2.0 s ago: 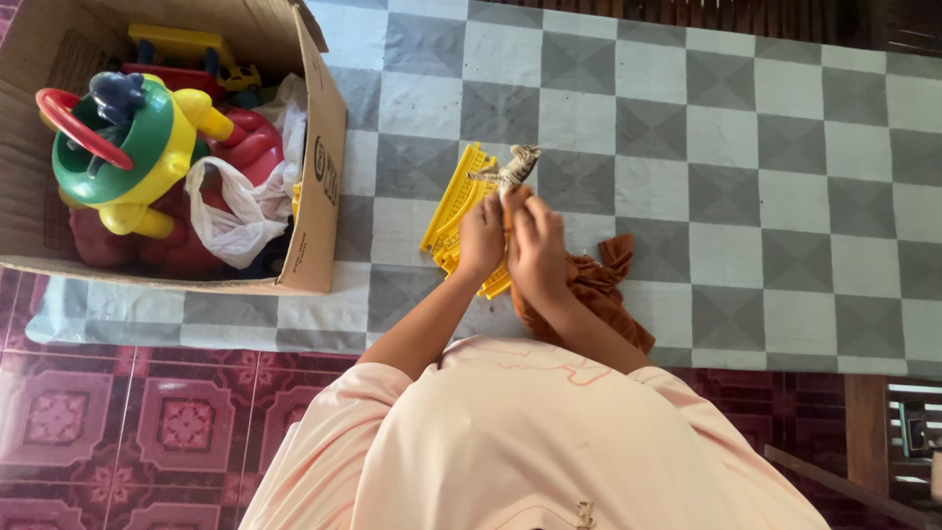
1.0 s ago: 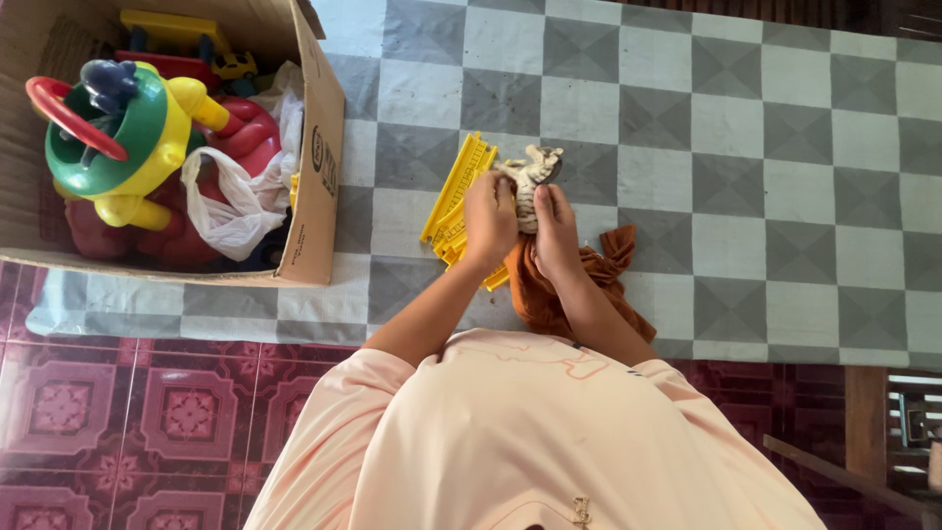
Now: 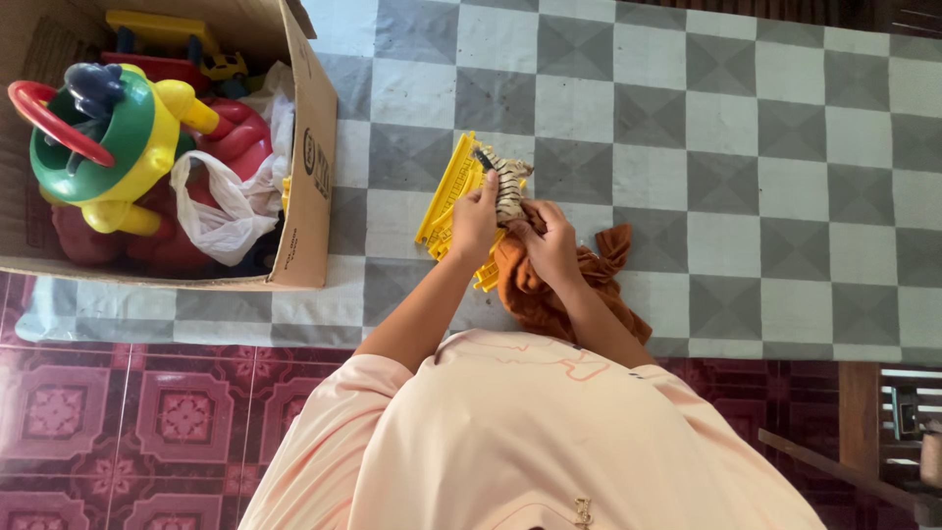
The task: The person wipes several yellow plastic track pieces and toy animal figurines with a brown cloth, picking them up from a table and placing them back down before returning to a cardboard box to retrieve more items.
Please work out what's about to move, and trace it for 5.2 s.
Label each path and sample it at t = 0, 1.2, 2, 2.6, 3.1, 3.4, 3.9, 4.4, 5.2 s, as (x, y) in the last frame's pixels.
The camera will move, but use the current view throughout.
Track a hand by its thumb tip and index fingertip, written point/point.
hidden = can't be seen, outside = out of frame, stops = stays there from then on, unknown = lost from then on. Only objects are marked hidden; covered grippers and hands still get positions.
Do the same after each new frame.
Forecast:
striped white animal figurine: (508, 184) (514, 130) (497, 121) stops
brown cloth: (548, 291) (557, 295) (569, 295) (551, 287) (546, 289) (544, 285) (544, 286) (543, 286) (545, 238)
teal dinosaur figurine: hidden hidden hidden hidden hidden hidden hidden (10, 154) (461, 159)
left hand: (491, 171)/(512, 189) (526, 165)/(497, 133) (351, 71)/(354, 74) (69, 151)/(75, 153) (14, 189)/(33, 192) (25, 174)/(31, 186) (32, 149)/(53, 167) (36, 192)/outside (417, 195)/(422, 184)
right hand: (511, 219)/(522, 201) (548, 287)/(567, 274) (517, 290)/(529, 270) (513, 283)/(524, 264) (511, 280)/(524, 263) (512, 277)/(525, 265) (513, 280)/(526, 268) (514, 277)/(525, 262) (568, 172)/(567, 158)

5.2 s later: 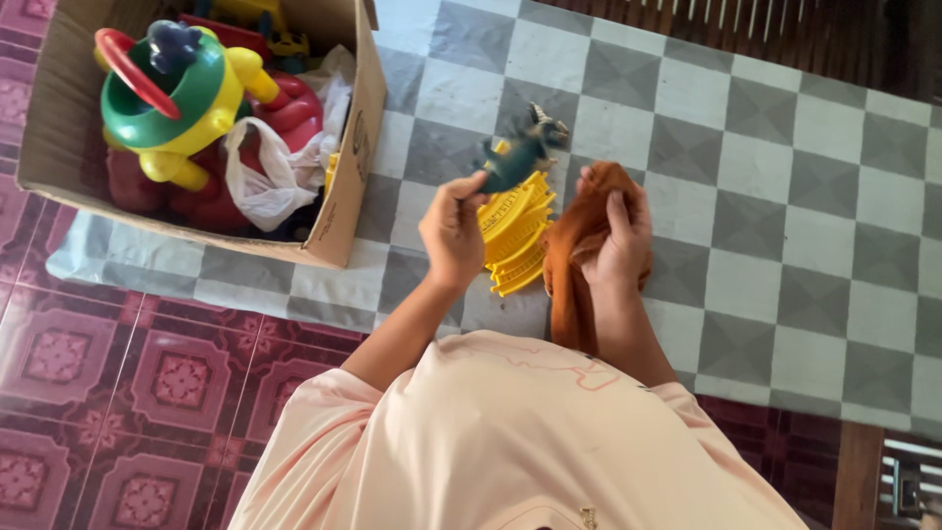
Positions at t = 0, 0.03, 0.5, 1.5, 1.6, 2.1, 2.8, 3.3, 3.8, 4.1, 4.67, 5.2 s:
brown cloth: (578, 250) (576, 249) (565, 284) (571, 292) (569, 292) (581, 284) (579, 274) (569, 278) (568, 308) (566, 278) (575, 287) (564, 288)
teal dinosaur figurine: (515, 162) (525, 166) (559, 208) (527, 211) (527, 211) (538, 214) (539, 211) (544, 226) (547, 211) (554, 219) (547, 216) (546, 212)
left hand: (467, 189)/(475, 178) (477, 193)/(485, 183) (538, 224)/(519, 213) (533, 221)/(508, 213) (529, 219)/(509, 215) (534, 227)/(513, 218) (526, 213)/(520, 240) (523, 216)/(523, 249) (524, 199)/(522, 242) (533, 199)/(528, 244) (523, 207)/(522, 242) (520, 204)/(517, 234)
right hand: (611, 192)/(612, 179) (613, 188)/(611, 174) (587, 192)/(582, 173) (571, 209)/(578, 190) (573, 214)/(574, 197) (613, 196)/(617, 179) (622, 202)/(620, 182) (604, 210)/(602, 189) (563, 223)/(554, 209) (622, 214)/(609, 196) (581, 208)/(590, 196) (599, 212)/(603, 204)

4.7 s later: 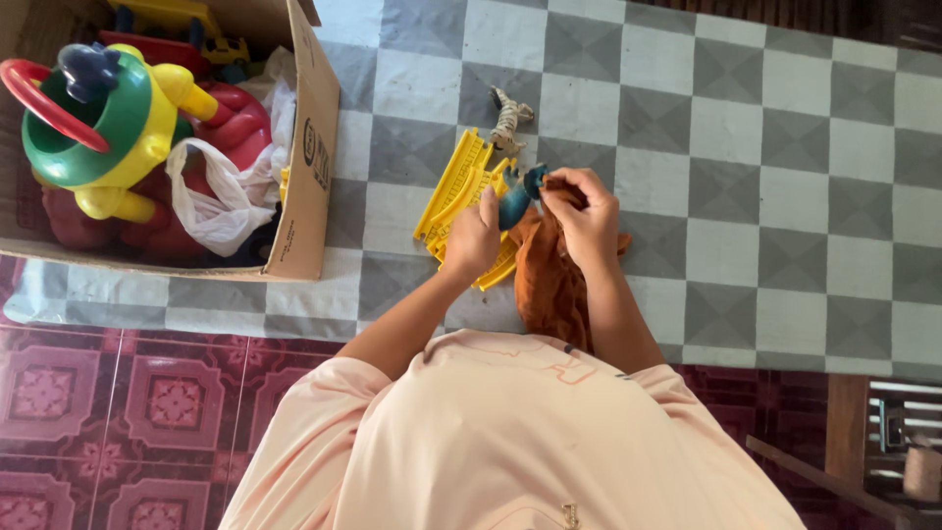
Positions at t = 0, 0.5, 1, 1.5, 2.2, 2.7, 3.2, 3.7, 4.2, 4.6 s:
brown cloth: (551, 272) (541, 274) (571, 286) (544, 283) (544, 262) (546, 275) (571, 288) (544, 281) (542, 281) (549, 290)
teal dinosaur figurine: (517, 200) (515, 196) (514, 182) (523, 200) (518, 184) (528, 191) (509, 175) (515, 185) (524, 189) (515, 185)
left hand: (490, 195)/(495, 230) (486, 192)/(489, 223) (490, 182)/(506, 223) (514, 194)/(498, 232) (508, 173)/(504, 193) (510, 174)/(524, 191) (486, 166)/(517, 172) (504, 180)/(524, 177) (510, 166)/(525, 175) (500, 160)/(522, 164)
right hand: (547, 190)/(554, 177) (566, 192)/(570, 183) (532, 203)/(535, 177) (523, 200)/(533, 166) (574, 163)/(541, 163) (551, 195)/(544, 199) (552, 194)/(523, 177) (533, 192)/(541, 193) (561, 191)/(567, 181) (548, 203)/(544, 192)

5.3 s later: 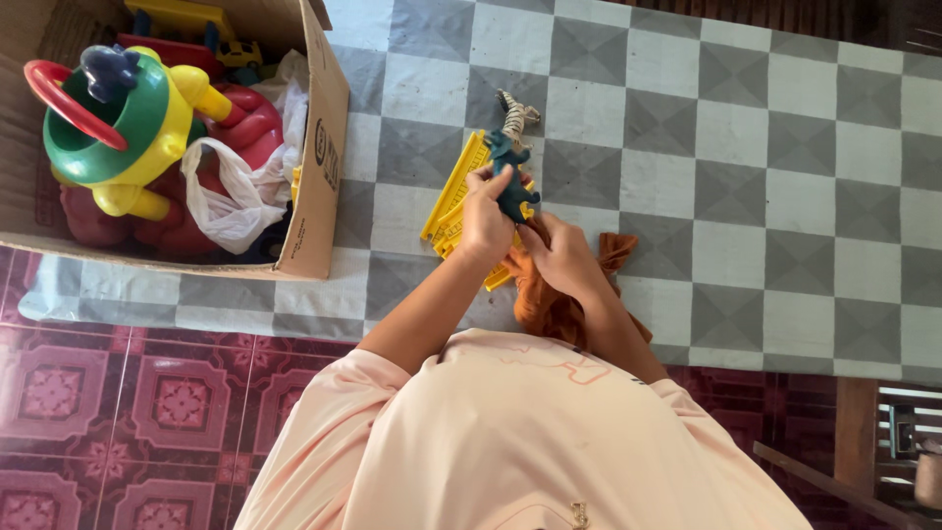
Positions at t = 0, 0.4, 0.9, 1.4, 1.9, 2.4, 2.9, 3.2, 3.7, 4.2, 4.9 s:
brown cloth: (552, 297) (550, 301) (583, 292) (584, 296) (580, 294) (551, 276) (574, 294) (546, 279) (575, 293) (575, 290) (552, 290)
teal dinosaur figurine: (511, 184) (514, 174) (509, 163) (515, 193) (501, 193) (525, 202) (517, 204) (504, 201) (497, 197) (474, 195) (534, 168)
left hand: (497, 167)/(500, 167) (496, 168)/(515, 173) (490, 158)/(506, 171) (506, 175)/(502, 181) (483, 174)/(483, 182) (515, 190)/(503, 191) (519, 193)/(504, 191) (496, 184)/(490, 196) (481, 175)/(496, 181) (464, 181)/(482, 192) (514, 210)/(504, 188)
right hand: (526, 230)/(536, 233) (527, 228)/(517, 240) (524, 208)/(529, 188) (528, 203)/(528, 174) (511, 239)/(506, 219) (540, 190)/(544, 177) (530, 197)/(536, 174) (533, 200)/(530, 191) (506, 226)/(510, 207) (485, 261)/(498, 228) (524, 207)/(518, 214)

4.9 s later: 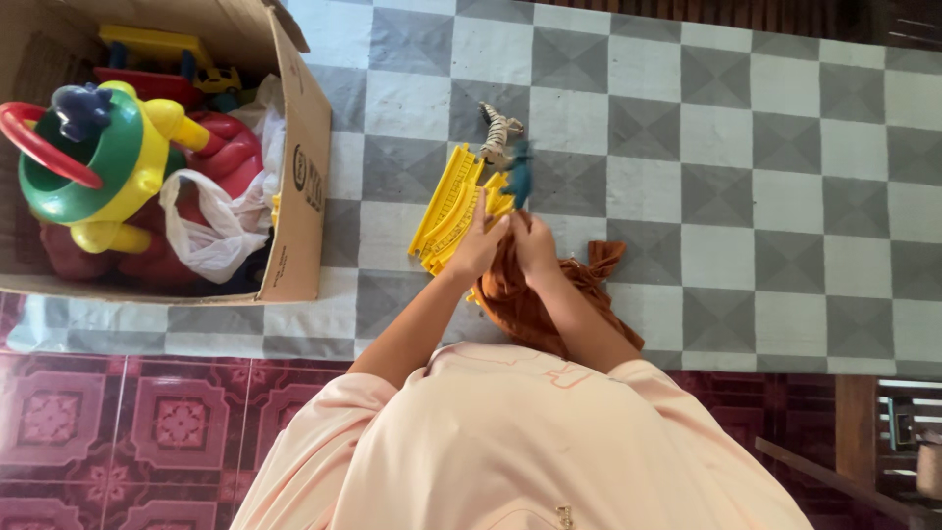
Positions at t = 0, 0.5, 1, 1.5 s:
brown cloth: (545, 297) (539, 279) (517, 292) (522, 293)
teal dinosaur figurine: (520, 177) (533, 161) (523, 162) (523, 162)
left hand: (502, 218)/(492, 195) (485, 214)/(481, 216) (350, 151)/(354, 177) (167, 179)/(144, 203)
right hand: (513, 214)/(507, 221) (523, 188)/(526, 179) (474, 256)/(463, 242) (480, 266)/(474, 255)

